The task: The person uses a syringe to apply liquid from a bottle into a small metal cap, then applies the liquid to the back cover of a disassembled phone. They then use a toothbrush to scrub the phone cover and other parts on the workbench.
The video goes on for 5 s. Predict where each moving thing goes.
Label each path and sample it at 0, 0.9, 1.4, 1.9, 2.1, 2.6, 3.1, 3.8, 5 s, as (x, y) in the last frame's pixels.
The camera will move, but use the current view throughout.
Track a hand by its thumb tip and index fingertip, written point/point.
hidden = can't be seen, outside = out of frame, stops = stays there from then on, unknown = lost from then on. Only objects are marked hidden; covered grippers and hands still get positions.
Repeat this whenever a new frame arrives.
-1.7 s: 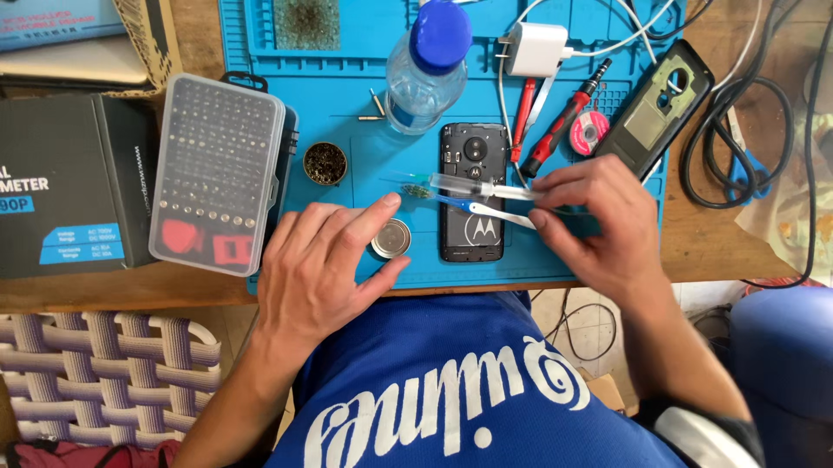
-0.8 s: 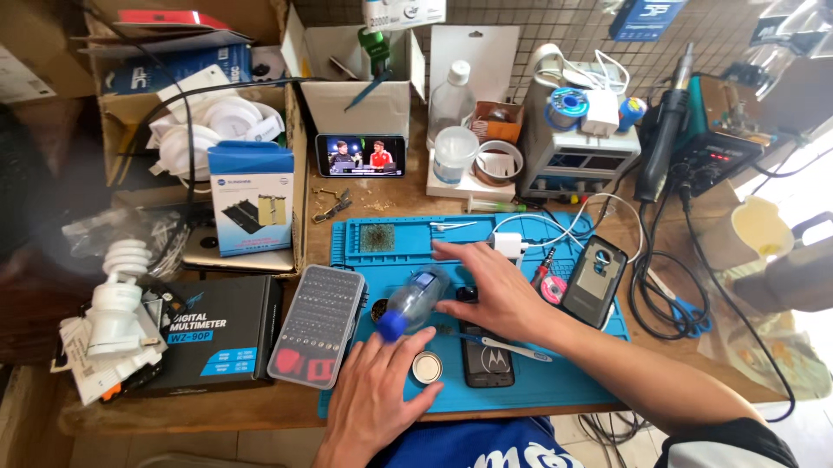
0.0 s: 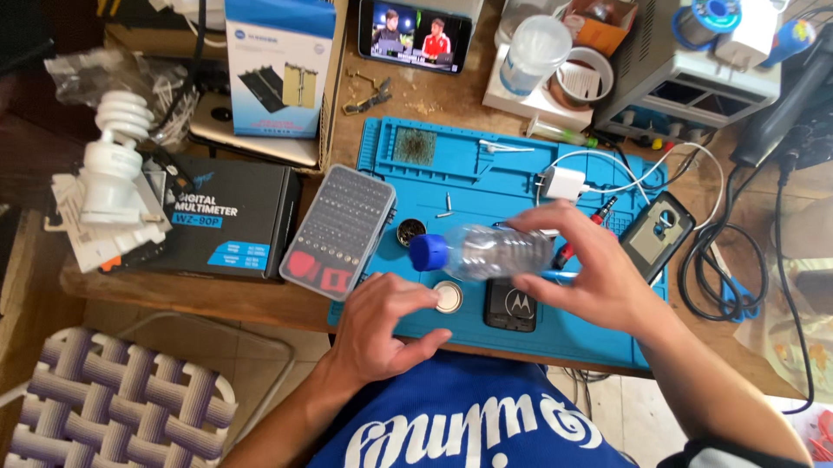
clear plastic bottle with blue cap: (488, 252) (527, 276) (559, 281) (551, 280) (545, 282) (537, 287) (541, 289) (536, 293) (551, 284)
left hand: (448, 332)/(434, 298) (467, 300)/(452, 250) (459, 252)/(485, 244) (447, 267)/(462, 259) (435, 263)/(450, 253) (430, 265)/(454, 257) (423, 268)/(454, 257) (426, 267)/(454, 258) (428, 271)/(442, 261)
right hand: (515, 282)/(516, 225) (601, 275)/(561, 245) (631, 286)/(585, 245) (598, 282)/(586, 235) (580, 292)/(587, 245) (566, 297)/(582, 250) (568, 305)/(591, 253) (563, 314)/(591, 258) (588, 303)/(610, 256)

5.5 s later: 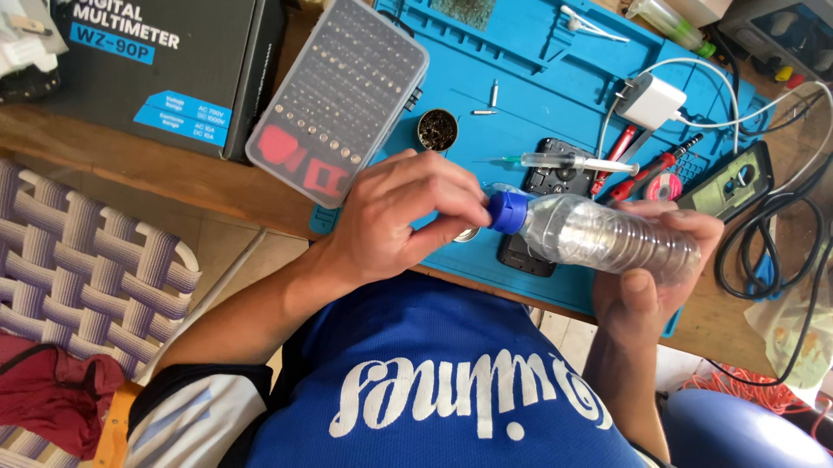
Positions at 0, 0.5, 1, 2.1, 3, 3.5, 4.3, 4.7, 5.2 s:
clear plastic bottle with blue cap: (596, 237) (770, 164) (830, 157) (582, 96) stops
syringe with green needle: (570, 162) (570, 162) (588, 162) (569, 234) (573, 271) (561, 270) (547, 273) stops
left hand: (480, 211)/(484, 212) (550, 163)/(569, 129) (556, 172)/(548, 149) (533, 213)/(524, 215) (460, 233)/(492, 190) (459, 240)/(491, 190) (515, 253)/(499, 225) (512, 252)/(493, 239) (515, 250)/(496, 240)
right hand: (639, 279)/(673, 224) (688, 202)/(798, 115) (723, 156)/outside (636, 302)/(628, 224) (635, 288)/(624, 278) (619, 278)/(605, 269) (599, 296)/(587, 278) (597, 303)/(617, 278) (597, 309)/(616, 286)

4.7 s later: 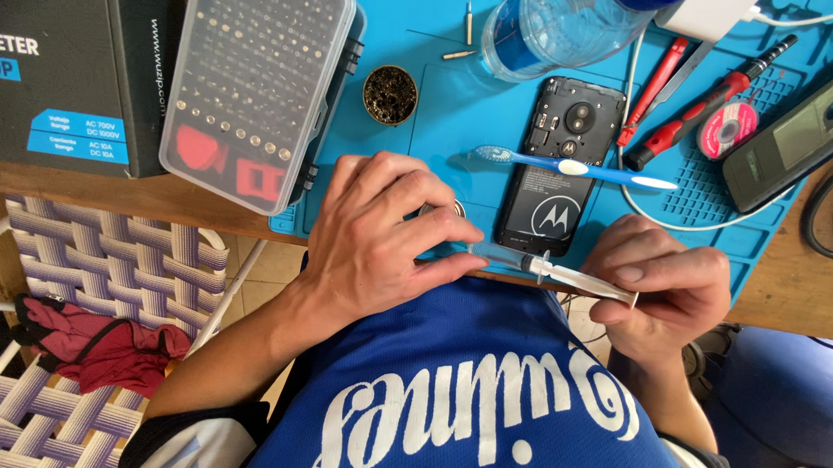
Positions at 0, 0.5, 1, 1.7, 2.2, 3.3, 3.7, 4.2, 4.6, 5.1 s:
right hand: (602, 312)/(632, 277) (602, 320)/(630, 288) (603, 319)/(632, 289) (601, 319)/(632, 291) (601, 321)/(633, 293) stops

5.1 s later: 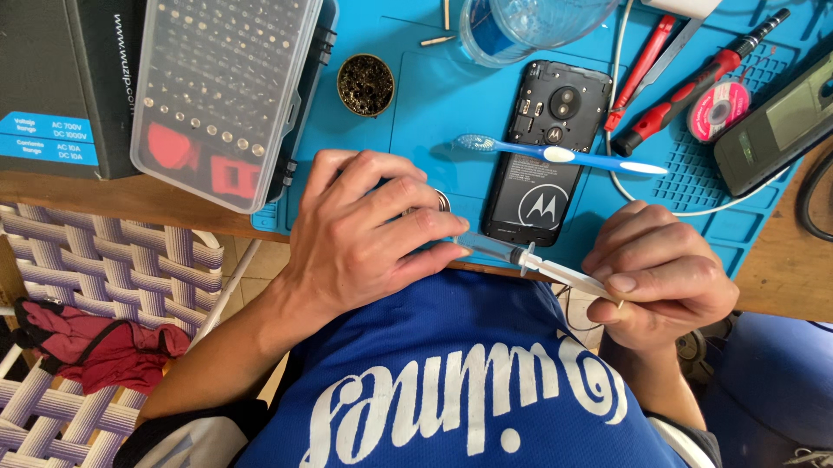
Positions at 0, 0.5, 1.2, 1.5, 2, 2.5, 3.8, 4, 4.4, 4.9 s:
syringe with green needle: (528, 260) (528, 260) (535, 269) (537, 271) (607, 251) (582, 250) (698, 238) (690, 232) (747, 241) (726, 208)
small round metal cap: (437, 205) (437, 204) (436, 205) (433, 207) (441, 223) hidden (457, 210) stops
left hand: (472, 229)/(457, 226) (471, 232)/(459, 227) (475, 246)/(465, 220) (477, 255)/(469, 227) (448, 215)/(434, 207) (444, 213)/(434, 221) (483, 207)/(482, 167) (472, 213)/(479, 169) (488, 254)/(485, 177) (426, 72)/(421, 56)
right hand: (593, 312)/(622, 287) (595, 312)/(620, 287) (577, 319)/(617, 271) (535, 295)/(540, 275) (633, 264)/(633, 246) (599, 266)/(591, 245) (713, 256)/(747, 245) (702, 262)/(742, 252) (770, 273)/(794, 259) (672, 235)/(695, 249)

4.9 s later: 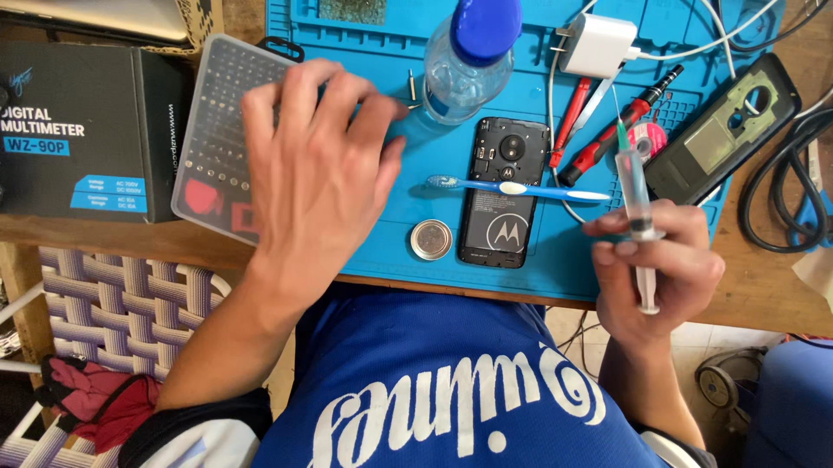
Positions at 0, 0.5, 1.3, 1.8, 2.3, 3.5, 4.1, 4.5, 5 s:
syringe with green needle: (640, 218) (653, 222) (654, 216) (631, 238) (573, 284) (585, 268) (522, 277) (496, 275) (486, 280)
small metal soldering tip: (413, 108) (412, 111) (414, 140) (404, 177) (410, 207) hidden hidden hidden hidden
left hand: (393, 130)/(384, 119) (383, 88)/(379, 104) (384, 128)/(381, 116) (385, 166)/(382, 166) (413, 213)/(403, 203) (405, 235)/(404, 181) (391, 291)/(396, 277) (447, 319)/(426, 291) (444, 272)/(435, 276)
right hand: (603, 244)/(624, 254) (631, 263)/(657, 254) (635, 260)/(660, 247) (599, 284)/(640, 267) (561, 325)/(578, 313) (564, 310)/(589, 299) (543, 293)/(534, 278) (515, 301)/(506, 281) (499, 305)/(487, 289)

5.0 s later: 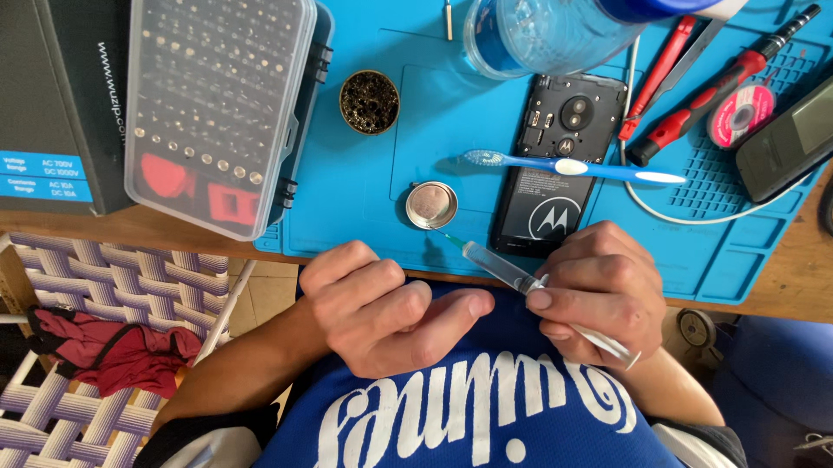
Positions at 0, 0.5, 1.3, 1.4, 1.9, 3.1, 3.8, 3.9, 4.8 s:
clear plastic bottle with blue cap: (557, 29) (557, 29) (557, 29) (557, 29) outside (791, 82) (780, 139) (797, 127) (727, 104)
syringe with green needle: (536, 291) (527, 292) (529, 321) (530, 323) (540, 335) (537, 326) stops
left hand: (491, 290)/(481, 298) (469, 269)/(489, 276) (502, 290)/(495, 284) (507, 291)/(496, 287) (506, 301)/(502, 292) (511, 299)/(506, 289) (508, 292)/(506, 286) (509, 291)/(504, 285) (505, 300)/(508, 287)
right hand: (553, 326)/(536, 301) (540, 331)/(526, 304) (675, 349)/(700, 266) (713, 251)/outside unknown

